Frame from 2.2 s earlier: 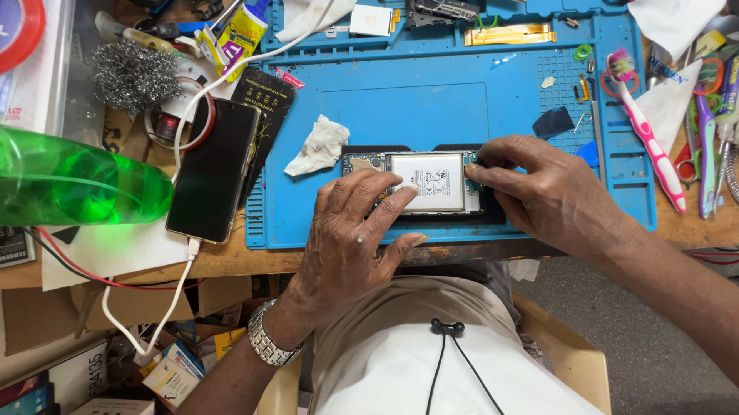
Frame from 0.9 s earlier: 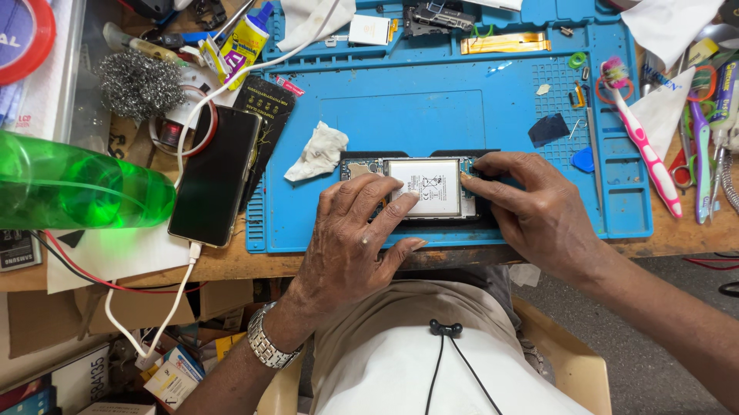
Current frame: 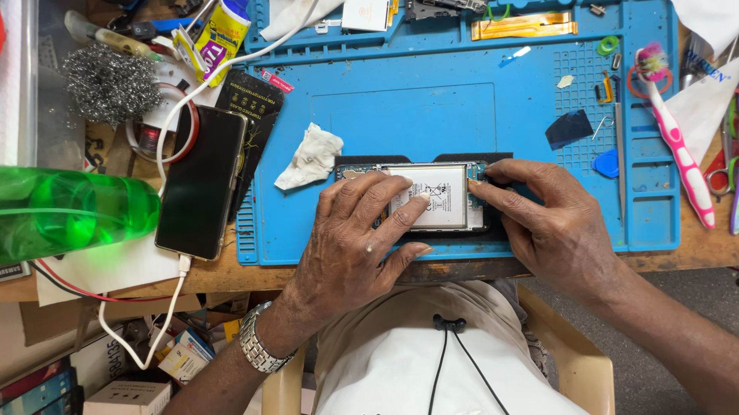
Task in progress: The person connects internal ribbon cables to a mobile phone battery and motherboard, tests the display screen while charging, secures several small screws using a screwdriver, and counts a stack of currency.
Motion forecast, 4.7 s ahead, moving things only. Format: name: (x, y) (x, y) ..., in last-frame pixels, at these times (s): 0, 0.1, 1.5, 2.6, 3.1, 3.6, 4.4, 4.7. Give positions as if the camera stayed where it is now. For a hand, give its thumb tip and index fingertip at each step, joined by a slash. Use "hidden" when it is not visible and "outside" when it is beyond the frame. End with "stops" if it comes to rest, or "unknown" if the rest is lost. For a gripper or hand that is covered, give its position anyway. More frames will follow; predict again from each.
orange ribbon cable: (523, 27) (523, 27) (523, 27) (523, 27) (523, 27) (523, 27) (525, 25) (511, 97)
left hand: (426, 253)/(423, 203) (425, 251)/(422, 201) (425, 254)/(422, 203) (393, 236)/(373, 183) (360, 253)/(353, 194) (376, 255)/(364, 197) (361, 262)/(338, 199) (370, 242)/(372, 181)
right hand: (500, 209)/(474, 183) (497, 208)/(471, 183) (494, 219)/(466, 193) (511, 214)/(476, 190) (502, 208)/(473, 184) (535, 203)/(512, 169) (581, 24)/outside (583, 109)/(567, 87)

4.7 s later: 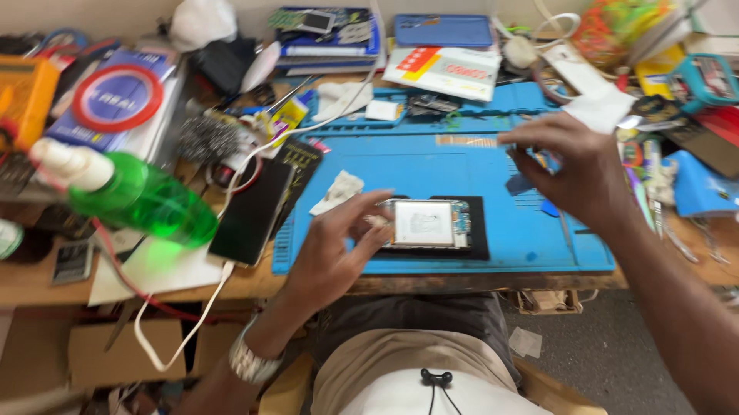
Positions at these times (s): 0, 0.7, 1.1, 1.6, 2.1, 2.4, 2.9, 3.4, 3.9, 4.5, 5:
orange ribbon cable: (471, 141) (430, 200) (417, 197) (414, 202) (414, 203) (413, 205) (411, 205) (426, 199) (450, 195) stops
left hand: (387, 235)/(387, 198) (406, 203)/(406, 200) (361, 219)/(373, 204) (356, 229)/(375, 206) (359, 224)/(381, 203) (363, 224)/(383, 204) (359, 221)/(383, 199) (374, 219)/(392, 191) (423, 225)/(449, 195) (425, 227)/(446, 195) (425, 226)/(439, 203)
right hand: (515, 157)/(502, 140) (433, 213)/(429, 180) (407, 196)/(416, 201) (401, 196)/(415, 201) (403, 195)/(417, 198) (403, 198)/(417, 200) (406, 199)/(415, 197) (448, 178)/(446, 173) (486, 210)/(477, 198) (479, 214)/(471, 198) (481, 217)/(468, 200)

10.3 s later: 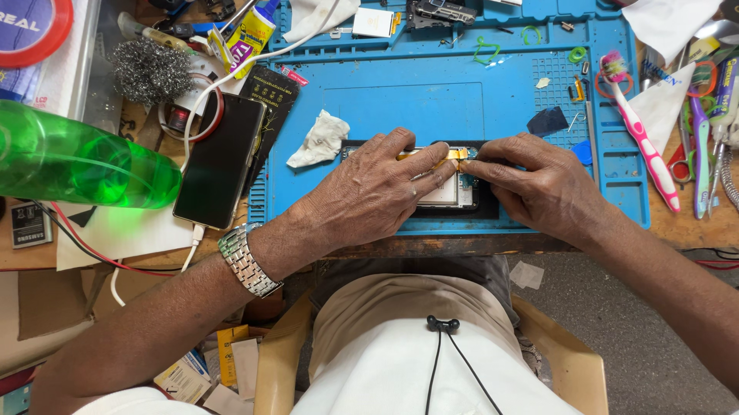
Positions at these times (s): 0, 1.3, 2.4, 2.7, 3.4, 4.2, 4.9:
orange ribbon cable: (448, 154) (446, 153) (451, 161) (452, 161) (428, 166) stops
left hand: (411, 199)/(450, 159) (410, 196)/(447, 160) (423, 196)/(446, 157) (427, 195)/(445, 158) (355, 221)/(356, 144) (379, 224)/(375, 159) (374, 259)/(358, 181)
right hand: (491, 180)/(464, 165) (477, 190)/(463, 174) (485, 181)/(467, 158) (490, 179)/(468, 156) (469, 219)/(467, 142) (458, 225)/(463, 150) (514, 82)/(507, 60)

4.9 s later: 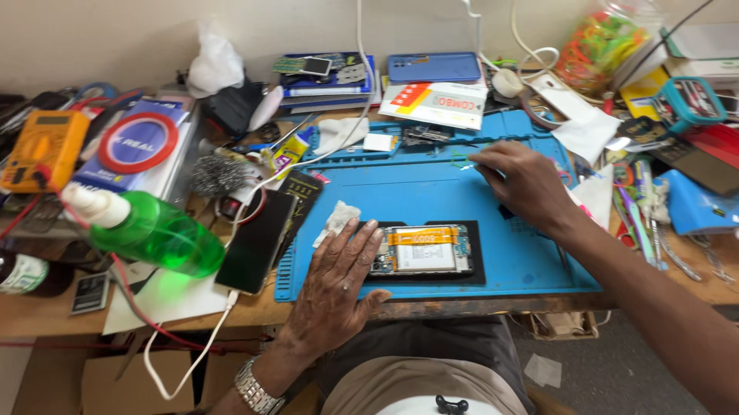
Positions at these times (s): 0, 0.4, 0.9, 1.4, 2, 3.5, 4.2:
black phone speaker module: (427, 134) (434, 136) (437, 154) (437, 175) (433, 173) (426, 177) (425, 177)
silver and black motherboard cover: (419, 141) (428, 141) (431, 152) stops
left hand: (389, 293)/(377, 233) (382, 282)/(365, 224) (423, 162)/(422, 125) (431, 174)/(432, 170) (416, 188)/(415, 181) (421, 168)/(417, 181) (420, 168)/(420, 178)
right hand: (479, 171)/(473, 158) (457, 142)/(454, 134) (464, 156)/(461, 144) (447, 178)/(443, 161) (454, 174)/(449, 165) (434, 200)/(433, 188) (437, 191)/(433, 181)

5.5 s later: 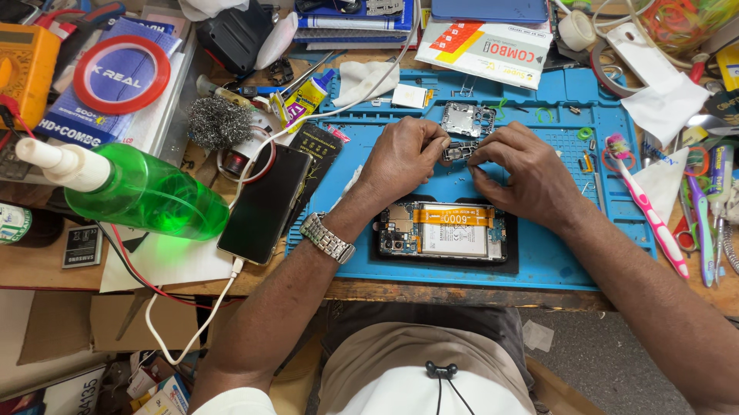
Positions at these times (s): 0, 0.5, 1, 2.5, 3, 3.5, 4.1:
black phone speaker module: (460, 151) (456, 152) (461, 147) (502, 220) (499, 223) stops
left hand: (449, 140)/(447, 150) (452, 143)/(450, 155) (449, 135)/(448, 146) (484, 277)/(483, 204) (480, 281)/(476, 210) (479, 282)/(475, 210) (483, 300)/(488, 227)
right hand: (474, 173)/(474, 160) (459, 175)/(454, 162) (482, 161)/(476, 146) (510, 201)/(505, 188) (507, 204)/(499, 191) (504, 207)/(498, 191) (502, 211)/(495, 195)

